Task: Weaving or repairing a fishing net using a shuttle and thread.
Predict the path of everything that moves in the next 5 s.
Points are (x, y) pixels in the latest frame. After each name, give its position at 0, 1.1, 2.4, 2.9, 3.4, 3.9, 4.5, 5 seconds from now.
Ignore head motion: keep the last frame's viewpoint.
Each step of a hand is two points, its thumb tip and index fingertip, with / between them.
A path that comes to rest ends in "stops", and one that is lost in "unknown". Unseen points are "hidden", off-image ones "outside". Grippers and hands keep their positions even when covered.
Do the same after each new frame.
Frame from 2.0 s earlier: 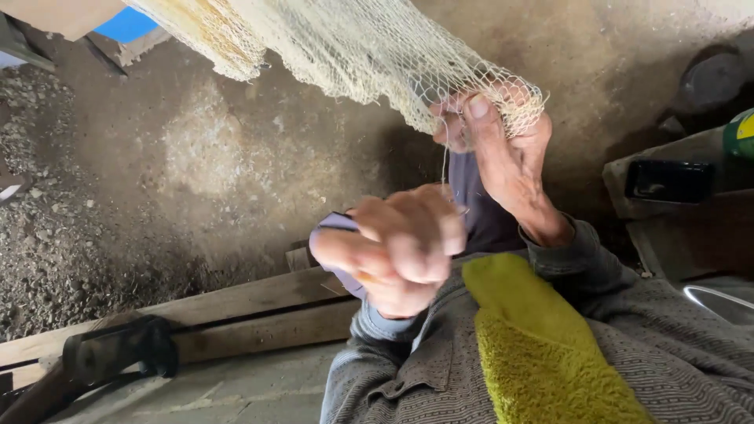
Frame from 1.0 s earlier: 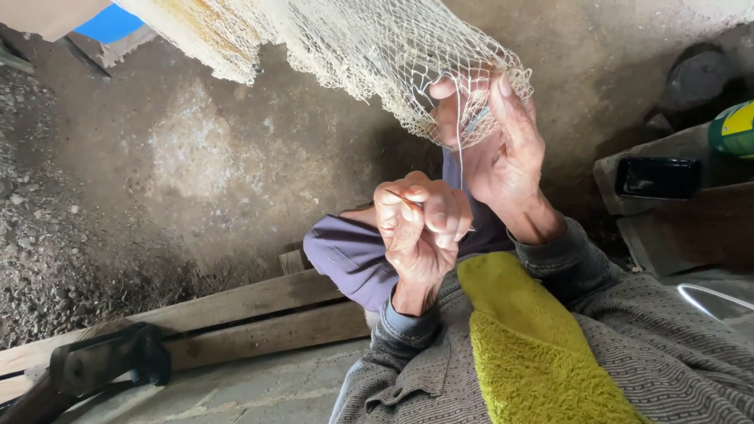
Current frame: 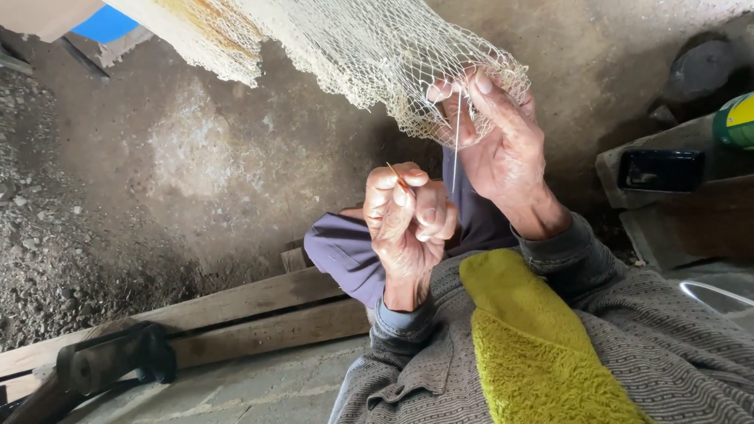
cream fishing net: (379, 53) (380, 45) (382, 52) (379, 51) (384, 49) (389, 52) (393, 53) (394, 57)
wooden netting shuttle with thread: (403, 184) (413, 100) (432, 122) (433, 118) (428, 117) (433, 119) (439, 126) (426, 144)
left hand: (402, 194)/(417, 184) (415, 122)/(410, 89) (425, 126)/(427, 107) (426, 133)/(428, 107) (421, 133)/(428, 100) (427, 134)/(432, 104) (435, 141)/(442, 109) (424, 154)/(431, 118)
right hand: (478, 86)/(468, 88) (469, 95)/(458, 83) (465, 103)/(450, 91) (447, 115)/(456, 103) (449, 112)/(457, 84) (450, 108)/(446, 96) (462, 104)/(460, 101) (464, 102)/(452, 112)

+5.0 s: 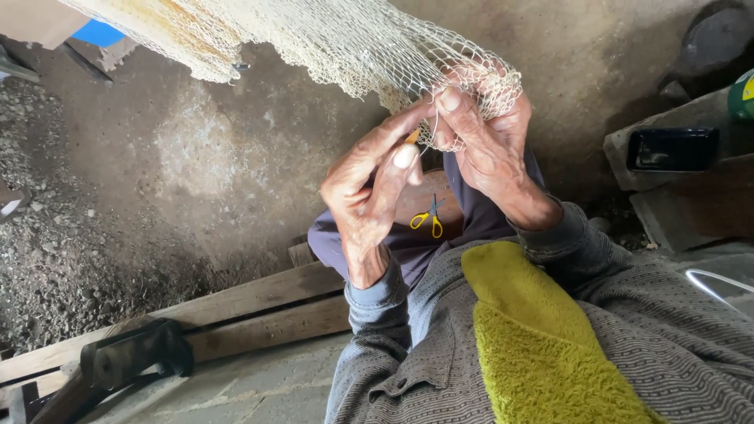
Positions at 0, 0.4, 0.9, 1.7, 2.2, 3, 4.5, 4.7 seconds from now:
cream fishing net: (375, 49) (364, 55) (368, 59) (366, 66) (364, 67) (362, 59) (370, 56) (372, 59)
wooden netting shuttle with thread: (411, 139) (343, 246) (276, 244) (227, 225) (271, 195) (353, 146) (366, 141) (367, 135)
left hand: (409, 149)/(416, 112) (343, 248)/(356, 227) (233, 248)/(235, 241) (182, 190)/(167, 180) (199, 185)/(206, 175) (384, 123)/(392, 114) (407, 111)/(399, 109) (410, 115)/(397, 114)
right hand: (449, 94)/(438, 103) (440, 102)/(438, 94) (439, 102)/(443, 90) (424, 117)/(424, 116) (421, 124)/(423, 124) (431, 111)/(429, 122) (432, 106)/(432, 94) (431, 109)/(434, 109)

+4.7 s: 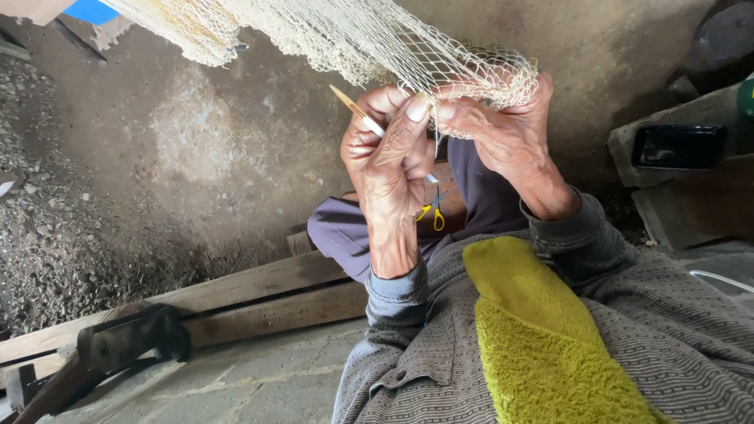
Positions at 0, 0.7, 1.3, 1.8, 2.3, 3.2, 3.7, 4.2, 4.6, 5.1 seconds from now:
cream fishing net: (379, 45) (380, 41) (369, 55) (369, 60) (365, 46) (360, 45) (356, 42) (354, 48) (357, 47) (358, 43)
wooden netting shuttle with thread: (372, 126) (371, 124) (380, 213) (348, 233) (356, 218) (357, 128) (234, 232) (323, 144) (326, 141) (329, 135)
left hand: (418, 106)/(405, 105) (401, 115)/(402, 117) (359, 210)/(404, 192) (339, 227)/(366, 186) (377, 186)/(385, 189) (352, 133)/(313, 106) (352, 218)/(393, 215) (331, 144)/(375, 103) (323, 139)/(376, 95) (339, 134)/(378, 96)
right hand: (440, 99)/(442, 100) (439, 97)/(437, 120) (428, 99)/(443, 139) (430, 100)/(439, 128) (420, 95)/(442, 122) (417, 93)/(416, 98) (413, 90)/(418, 97) (412, 100)/(411, 100) (415, 95)/(416, 98) (415, 91)/(436, 117)

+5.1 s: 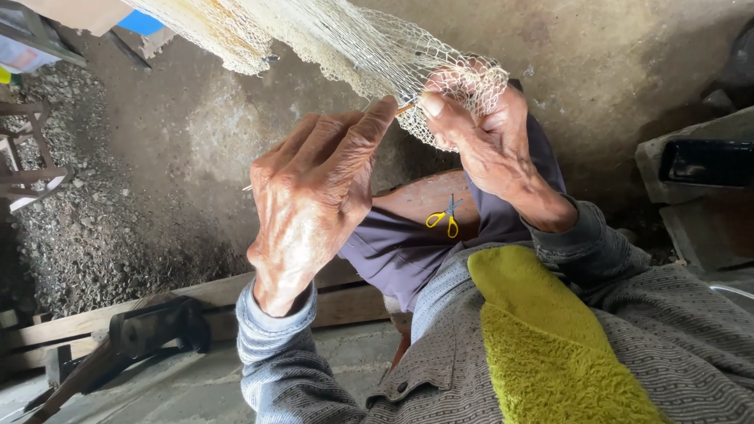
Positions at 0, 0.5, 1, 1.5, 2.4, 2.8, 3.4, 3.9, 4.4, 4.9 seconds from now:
cream fishing net: (375, 57) (382, 54) (386, 56) (386, 49) (387, 36) (391, 35) (408, 11) (411, 10) (395, 2) (511, 53)
wooden netting shuttle with thread: (344, 139) (395, 109) (370, 121) (408, 105) (437, 84) (428, 87) (471, 53) (461, 61) (479, 58) hidden
left hand: (354, 139)/(390, 105) (351, 136)/(395, 93) (392, 116)/(399, 101) (395, 116)/(406, 98) (407, 121)/(420, 93) (399, 108)/(403, 79) (429, 80)/(443, 65) (424, 77)/(440, 55) (462, 71)/(466, 13) (459, 120)/(503, 45)
right hand: (427, 101)/(447, 126) (431, 101)/(430, 104) (434, 102)/(441, 110) (431, 103)/(433, 114) (449, 100)/(457, 127) (445, 91)/(472, 127) (466, 80)/(473, 91) (461, 80)/(483, 97) (457, 74)/(471, 100) (470, 71)/(475, 63)

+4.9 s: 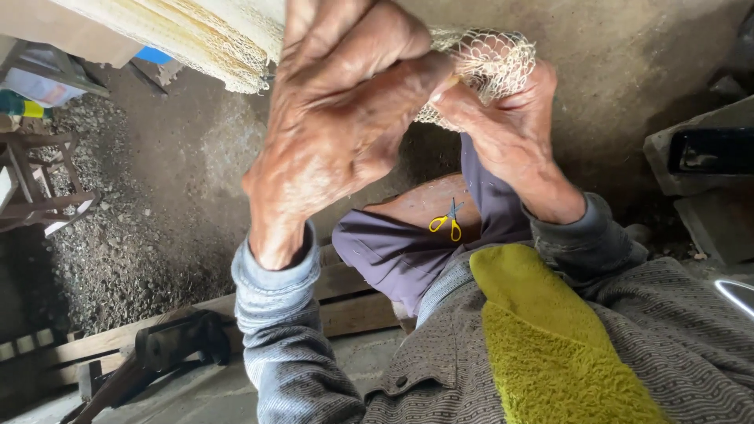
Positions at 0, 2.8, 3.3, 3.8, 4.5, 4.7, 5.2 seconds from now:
cream fishing net: (477, 61) (286, 43) (333, 54) (396, 71) (259, 61) (326, 53) (349, 43)
wooden netting shuttle with thread: hidden (525, 24) (554, 151) (348, 66) (505, 99) (541, 106) (480, 215)
left hand: (394, 133)/(450, 58) (479, 76)/(502, 29) (492, 97)/(514, 89) (344, 35)/(360, 68) unknown
right hand: (440, 81)/(444, 73) (452, 96)/(449, 106) (390, 95)/(397, 101) (387, 84)/(398, 86) (400, 76)/(419, 77) (403, 75)/(420, 73) (411, 72)/(418, 55)

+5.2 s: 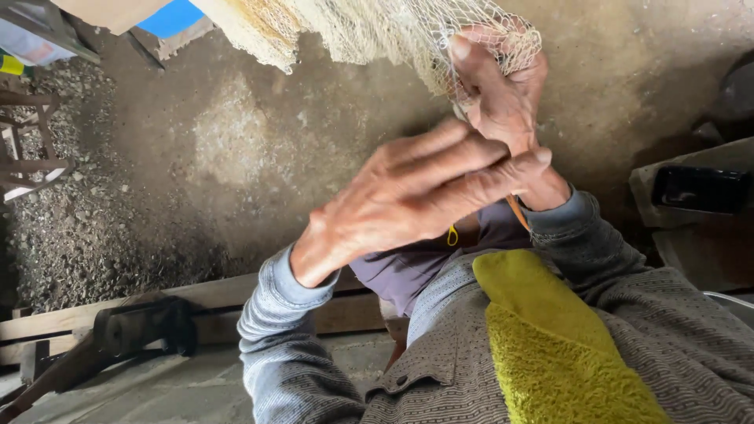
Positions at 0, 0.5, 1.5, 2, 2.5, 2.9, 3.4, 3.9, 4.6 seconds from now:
cream fishing net: (395, 29) (418, 93) (474, 86) (438, 68) (450, 75) (441, 72) (431, 71) (429, 69) (418, 75)
wooden netting shuttle with thread: (515, 207) (497, 16) (509, 82) (514, 112) (398, 79) (414, 88) (366, 79) (365, 83) (370, 109)
left hand: (511, 166)/(537, 151) (402, 28)/(429, 41) (440, 99)/(470, 42) (465, 75)/(490, 42) (422, 73)/(429, 69) (408, 67)/(387, 76) (375, 70)/(371, 95) (382, 74)/(385, 91) (382, 96)/(387, 113)
right hand: (451, 66)/(459, 51) (443, 82)/(452, 52) (422, 100)/(426, 84) (442, 120)/(482, 80) (424, 101)/(426, 84) (425, 101)/(434, 102) (428, 102)/(431, 100) (430, 102)/(434, 99) (434, 100)/(439, 99)

